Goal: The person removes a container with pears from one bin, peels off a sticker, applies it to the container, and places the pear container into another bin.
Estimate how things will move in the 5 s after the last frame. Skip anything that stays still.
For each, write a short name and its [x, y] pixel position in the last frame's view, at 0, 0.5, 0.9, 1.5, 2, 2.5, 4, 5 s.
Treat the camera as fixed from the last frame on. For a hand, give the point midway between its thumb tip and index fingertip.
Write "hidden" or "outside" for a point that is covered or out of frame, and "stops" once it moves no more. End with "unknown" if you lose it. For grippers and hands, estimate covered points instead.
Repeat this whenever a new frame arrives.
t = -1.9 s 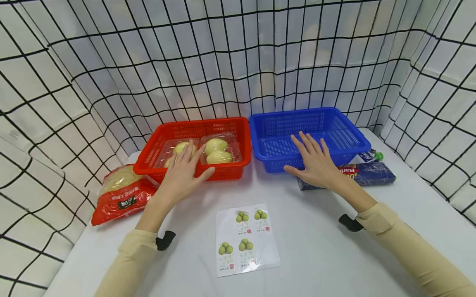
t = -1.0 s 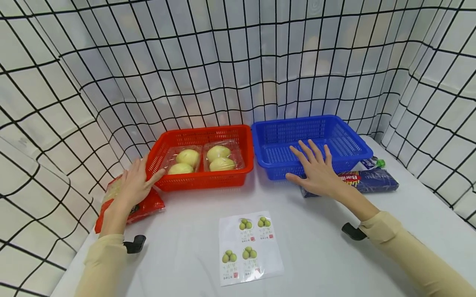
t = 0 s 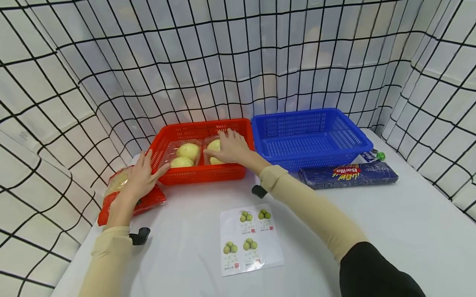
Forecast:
clear plastic container of two pears: [216, 151] [216, 151] [215, 149] [215, 150] [216, 149] [217, 145] [239, 189] [252, 241]
right hand: [205, 141] [202, 145] [204, 146] [202, 147] [200, 146] [199, 138] [228, 194] [239, 247]

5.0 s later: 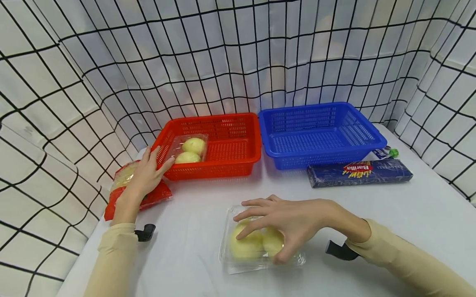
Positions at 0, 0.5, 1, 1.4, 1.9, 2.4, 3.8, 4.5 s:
right hand: [247, 247] [251, 253] [253, 254] [244, 238] [252, 187] [257, 191] [261, 205] [262, 204]

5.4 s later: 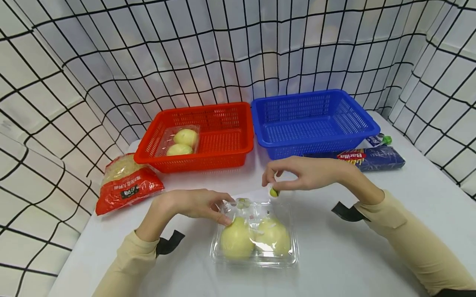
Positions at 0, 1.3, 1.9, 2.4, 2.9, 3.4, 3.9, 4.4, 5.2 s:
white sticker with pear picture: [274, 193] [282, 244] [278, 250] [280, 252] [281, 254] [282, 252] [285, 251] [289, 251] [294, 252]
right hand: [261, 189] [265, 237] [258, 244] [270, 244] [268, 252] [280, 255] [239, 226] [231, 239] [236, 233]

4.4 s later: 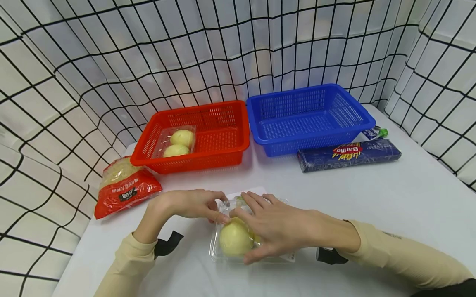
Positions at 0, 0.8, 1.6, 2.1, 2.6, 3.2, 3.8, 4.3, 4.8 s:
clear plastic container of two pears: [251, 233] [257, 230] [271, 181] [287, 133] [281, 109] [275, 122] [273, 125] stops
white sticker with pear picture: [285, 248] [291, 248] [306, 201] [308, 156] [281, 116] [271, 126] [269, 132] stops
left hand: [219, 214] [220, 209] [220, 163] [243, 159] [240, 160] [235, 157] [234, 159] [234, 159] [230, 158]
right hand: [228, 238] [234, 231] [248, 181] [269, 122] [263, 92] [259, 107] [259, 115] stops

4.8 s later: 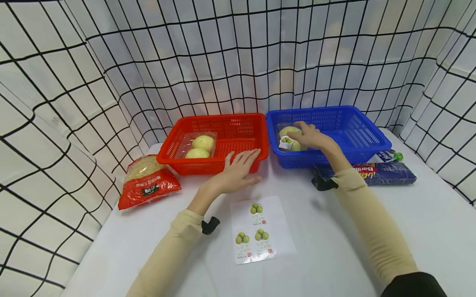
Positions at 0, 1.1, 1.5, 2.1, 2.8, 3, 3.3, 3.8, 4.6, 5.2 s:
clear plastic container of two pears: [199, 147] [199, 147] [199, 147] [199, 147] [199, 147] [199, 147] [199, 147] [199, 147] [202, 144] [217, 136]
left hand: [251, 164] [202, 156] [175, 153] stops
right hand: [282, 129] [287, 136] [289, 137] [283, 129] [225, 133] [219, 137] [215, 139] [205, 140] [201, 139] [220, 124]

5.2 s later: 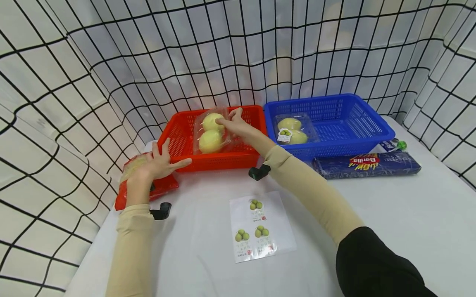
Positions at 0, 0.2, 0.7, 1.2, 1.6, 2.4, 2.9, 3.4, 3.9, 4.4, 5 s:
clear plastic container of two pears: [212, 132] [217, 127] [230, 129] [247, 184] [256, 217] [261, 239] [261, 235] stops
white sticker with pear picture: [257, 210] [257, 210] [257, 210] [257, 210] [257, 210] [257, 210] [257, 210] [257, 210] [257, 202] [258, 201] [268, 183]
right hand: [215, 119] [220, 113] [238, 114] [245, 156] [242, 186] [238, 212] [239, 197] [247, 193] [248, 200] [249, 199] [257, 179]

